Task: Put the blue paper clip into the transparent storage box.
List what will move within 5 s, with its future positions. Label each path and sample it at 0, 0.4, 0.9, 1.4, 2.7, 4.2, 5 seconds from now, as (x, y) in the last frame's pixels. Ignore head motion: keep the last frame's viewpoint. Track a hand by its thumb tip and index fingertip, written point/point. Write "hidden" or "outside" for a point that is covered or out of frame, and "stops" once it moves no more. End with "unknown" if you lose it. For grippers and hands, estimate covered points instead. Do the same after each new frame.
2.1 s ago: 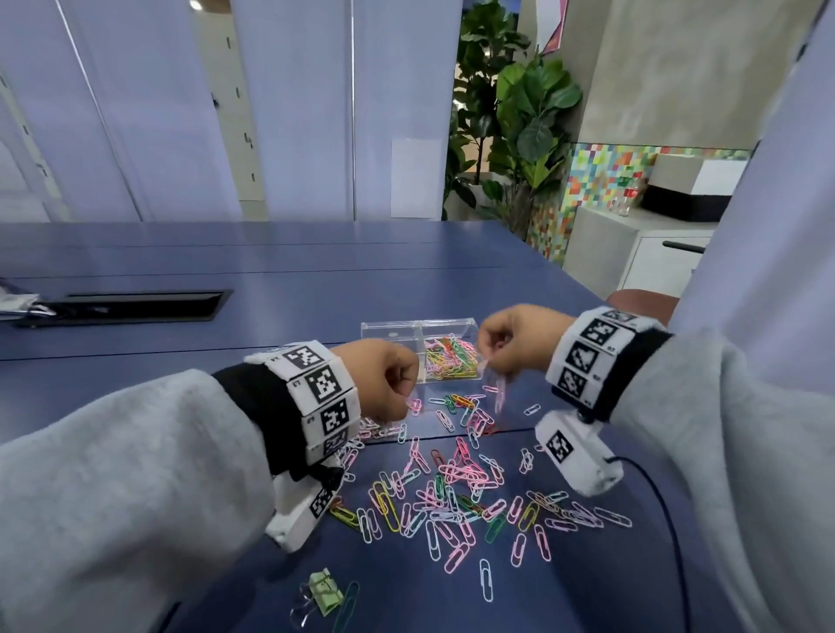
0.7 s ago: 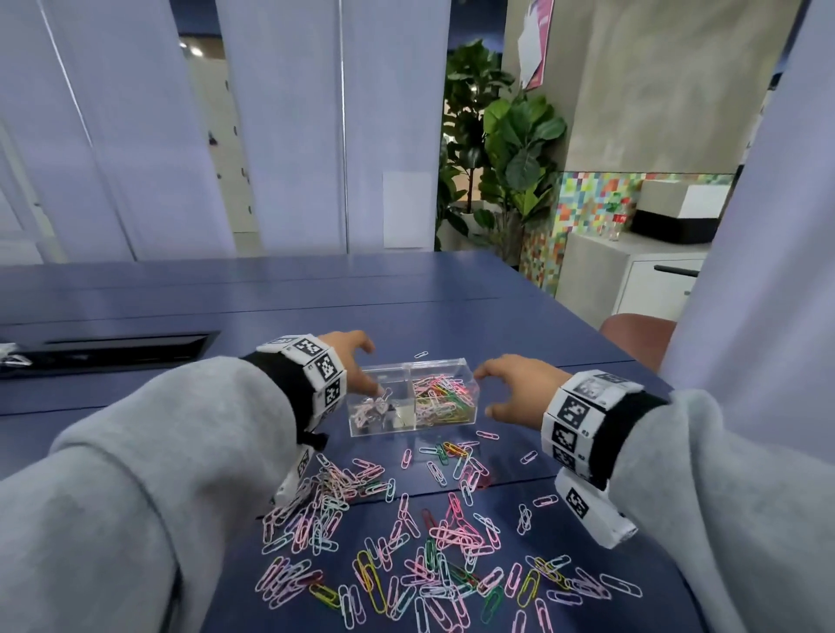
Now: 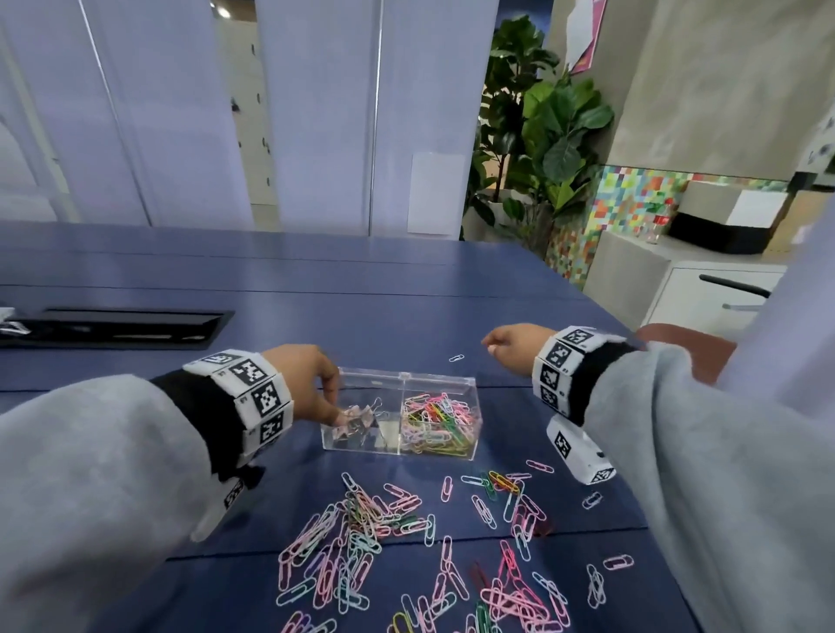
light blue paper clip: (457, 358) (454, 359) (477, 362) (508, 367) hidden hidden hidden
pile of colored paper clips: (437, 555) (437, 555) (437, 555) (437, 555) (455, 593) (478, 600) (478, 600)
left hand: (344, 422)/(328, 410) (334, 420)/(320, 406) (337, 426)/(320, 415) (385, 432)/(367, 419) (371, 573)/(389, 520) (488, 380)/(498, 376) outside/(419, 543)
right hand: (493, 346)/(485, 343) (483, 368)/(457, 346) (485, 376)/(485, 382) (518, 372)/(511, 371) (493, 618)/(487, 510) (548, 399)/(525, 390) outside/(630, 567)

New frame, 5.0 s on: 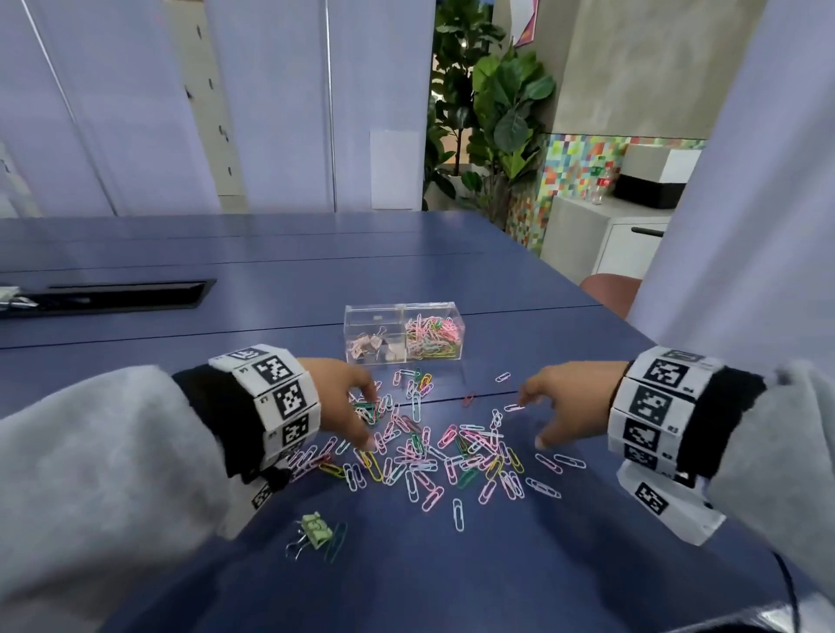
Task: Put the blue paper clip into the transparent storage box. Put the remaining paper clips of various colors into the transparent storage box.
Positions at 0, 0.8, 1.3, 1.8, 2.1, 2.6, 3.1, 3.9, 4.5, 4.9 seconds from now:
pile of colored paper clips: (424, 450) (421, 451) (426, 460) (419, 460) (419, 460) (419, 460) (419, 460) (417, 452) (413, 456) (440, 475)
bunch of yellow and pastel paper clips: hidden hidden hidden (362, 400) (353, 364) (435, 297) hidden hidden hidden hidden
left hand: (375, 448)/(374, 400) (371, 479)/(369, 427) (361, 453)/(370, 444) (343, 398)/(343, 389) (332, 368)/(336, 359) (422, 296)/(429, 294) (406, 337)/(403, 327) (357, 398)/(368, 367) (369, 410)/(389, 393) (388, 450)/(397, 405)
right hand: (533, 442)/(516, 400) (468, 504)/(453, 436) (487, 466)/(479, 461) (457, 313)/(453, 309) (443, 304)/(432, 300) (483, 336)/(480, 331) (505, 388)/(504, 368) (423, 388)/(418, 377) (416, 407)/(382, 407) (508, 425)/(475, 409)

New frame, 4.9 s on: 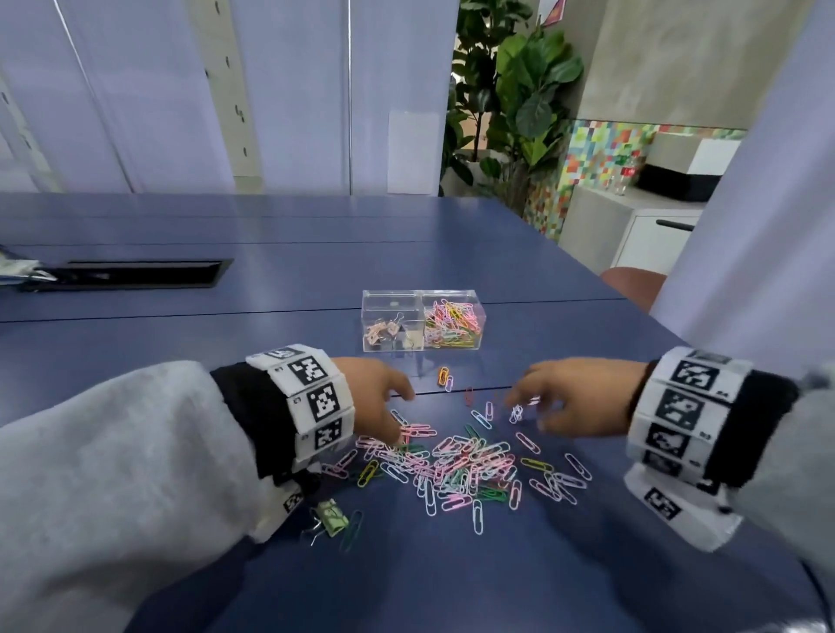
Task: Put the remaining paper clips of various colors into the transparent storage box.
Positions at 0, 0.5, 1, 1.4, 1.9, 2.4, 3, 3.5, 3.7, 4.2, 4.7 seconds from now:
pile of colored paper clips: (457, 467) (468, 466) (445, 476) (444, 468) (444, 468) (444, 468) (444, 468) (444, 468) (444, 468) (445, 464) (439, 469)
bunch of pink and white paper clips: hidden hidden (477, 459) (482, 465) (458, 282) hidden hidden hidden hidden hidden hidden
bunch of pink and white paper clips: hidden hidden hidden hidden (384, 342) (434, 265) hidden hidden hidden hidden hidden
left hand: (404, 439)/(414, 393) (430, 510)/(425, 428) (422, 465)/(424, 443) (402, 443)/(409, 425) (370, 351)/(365, 335) (423, 278)/(420, 262) (443, 299)/(451, 287) (379, 401)/(383, 376) (341, 453)/(354, 404) (360, 464)/(369, 439) (395, 477)/(408, 425)
right hand: (531, 420)/(495, 401) (542, 513)/(513, 439) (473, 493)/(457, 456) (492, 470)/(484, 468) (470, 295)/(466, 293) (453, 306)/(431, 300) (500, 306)/(480, 313) (553, 414)/(535, 403) (585, 485)/(558, 446) (514, 480)/(494, 465) (471, 511)/(431, 468)

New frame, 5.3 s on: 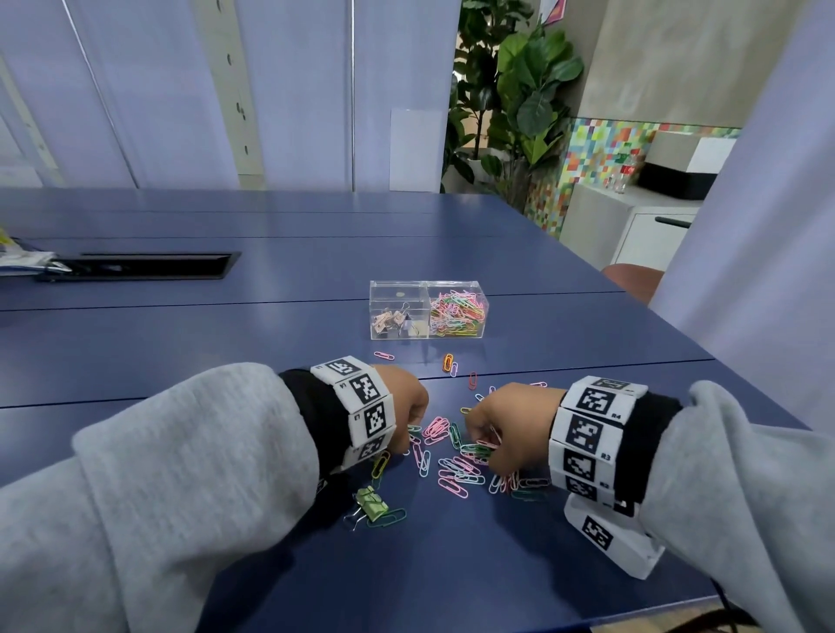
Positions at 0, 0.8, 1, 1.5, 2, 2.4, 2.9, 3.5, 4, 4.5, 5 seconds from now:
bunch of green and pastel paper clips: (480, 446) (456, 275) (446, 297) hidden hidden hidden hidden hidden hidden hidden hidden
bunch of pastel paper clips: hidden (379, 311) (415, 268) hidden hidden hidden hidden hidden hidden hidden hidden
left hand: (405, 434)/(414, 421) (376, 329)/(385, 325) (412, 281)/(418, 276) (443, 290)/(458, 282) (438, 297)/(456, 293) (441, 296)/(460, 291) (443, 305)/(463, 299) (327, 362)/(339, 355) (339, 392)/(352, 379) (384, 389)/(389, 365) (359, 388)/(359, 347)
right hand: (487, 459)/(473, 442) (467, 284)/(458, 279) (462, 291)/(451, 289) (467, 303)/(460, 289) (457, 313)/(460, 296) (459, 315)/(462, 298) (457, 327)/(458, 299) (557, 383)/(543, 373) (465, 372)/(449, 362) (474, 389)/(445, 381) (520, 389)/(493, 378)

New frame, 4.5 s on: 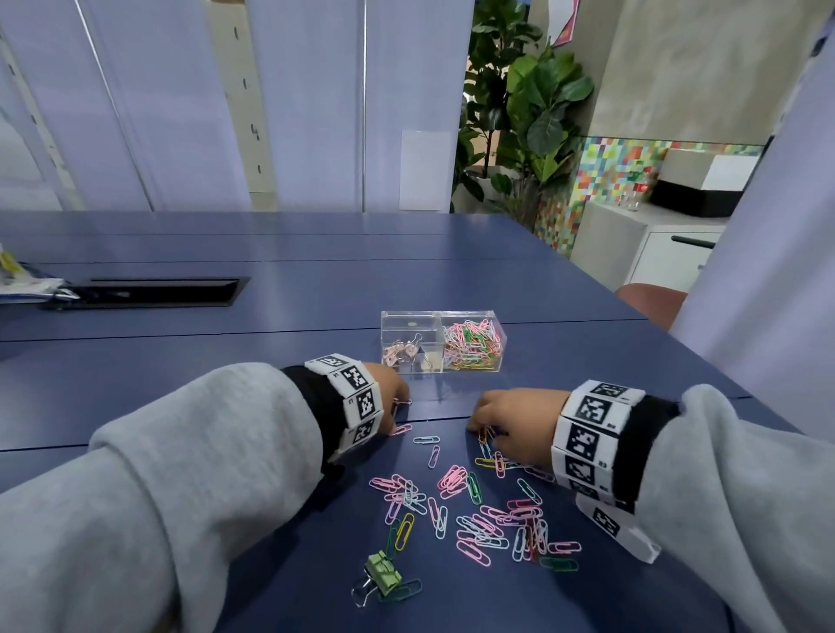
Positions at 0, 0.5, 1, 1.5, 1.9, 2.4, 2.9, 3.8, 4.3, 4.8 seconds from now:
pile of colored paper clips: (470, 506) (472, 503) (480, 503) (478, 507) (491, 509) (505, 517) (467, 500) stops
bunch of multicolored paper clips: hidden hidden hidden hidden hidden (524, 498) (530, 492) (477, 328) hidden hidden
left hand: (396, 431)/(402, 403) (370, 430)/(369, 383) (374, 398)/(375, 388) (407, 456)/(431, 430) (460, 544)/(455, 444) (469, 507)/(482, 487) (452, 480)/(464, 466) (460, 306)/(461, 291) (462, 318)/(459, 306) (376, 416)/(390, 398)
right hand: (494, 433)/(461, 421) (544, 435)/(514, 419) (527, 463)/(505, 455) (518, 477)/(504, 462) (531, 563)/(468, 466) (530, 502)/(513, 492) (537, 500)/(541, 493) (484, 331)/(473, 321) (508, 325)/(495, 323) (581, 426)/(561, 406)

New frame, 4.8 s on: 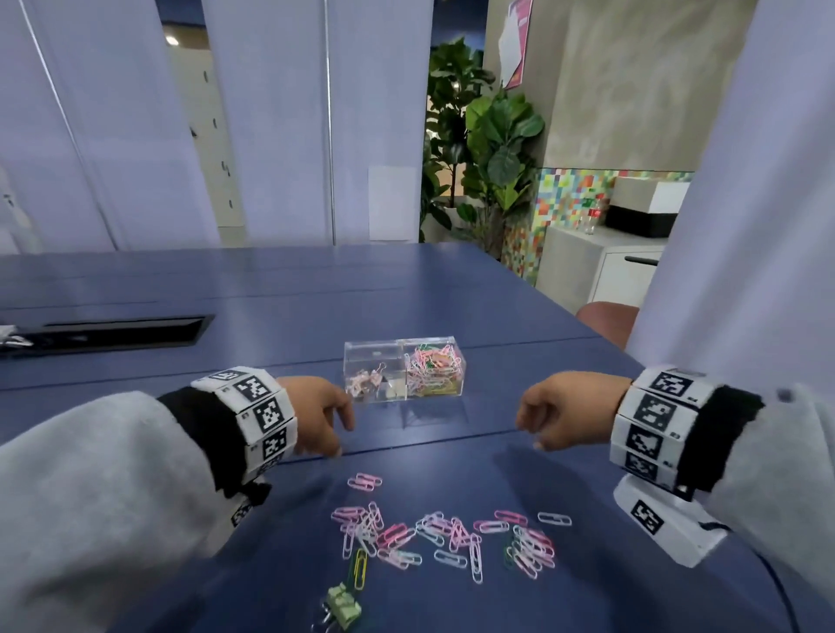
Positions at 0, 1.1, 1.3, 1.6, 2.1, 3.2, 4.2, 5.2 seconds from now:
pile of colored paper clips: (444, 535) (431, 539) (424, 545) (425, 546) (425, 546) (425, 546) (425, 546) (424, 555)
bunch of yellow and pastel paper clips: hidden hidden (366, 549) (363, 528) (345, 469) hidden hidden hidden
bunch of pastel paper clips: hidden hidden (481, 544) (492, 547) (482, 422) hidden hidden hidden
left hand: (338, 447)/(352, 428) (368, 551)/(379, 480) (372, 545)/(379, 503) (348, 525)/(351, 518) (327, 467)/(335, 469) (416, 350)/(426, 349) (336, 516)/(368, 476) (361, 561)/(368, 545)
right hand: (533, 443)/(515, 425) (480, 605)/(441, 529) (485, 561)/(450, 544) (496, 561)/(473, 556) (489, 429)/(477, 435) (440, 374)/(432, 364) (540, 525)/(500, 486) (486, 579)/(478, 576)

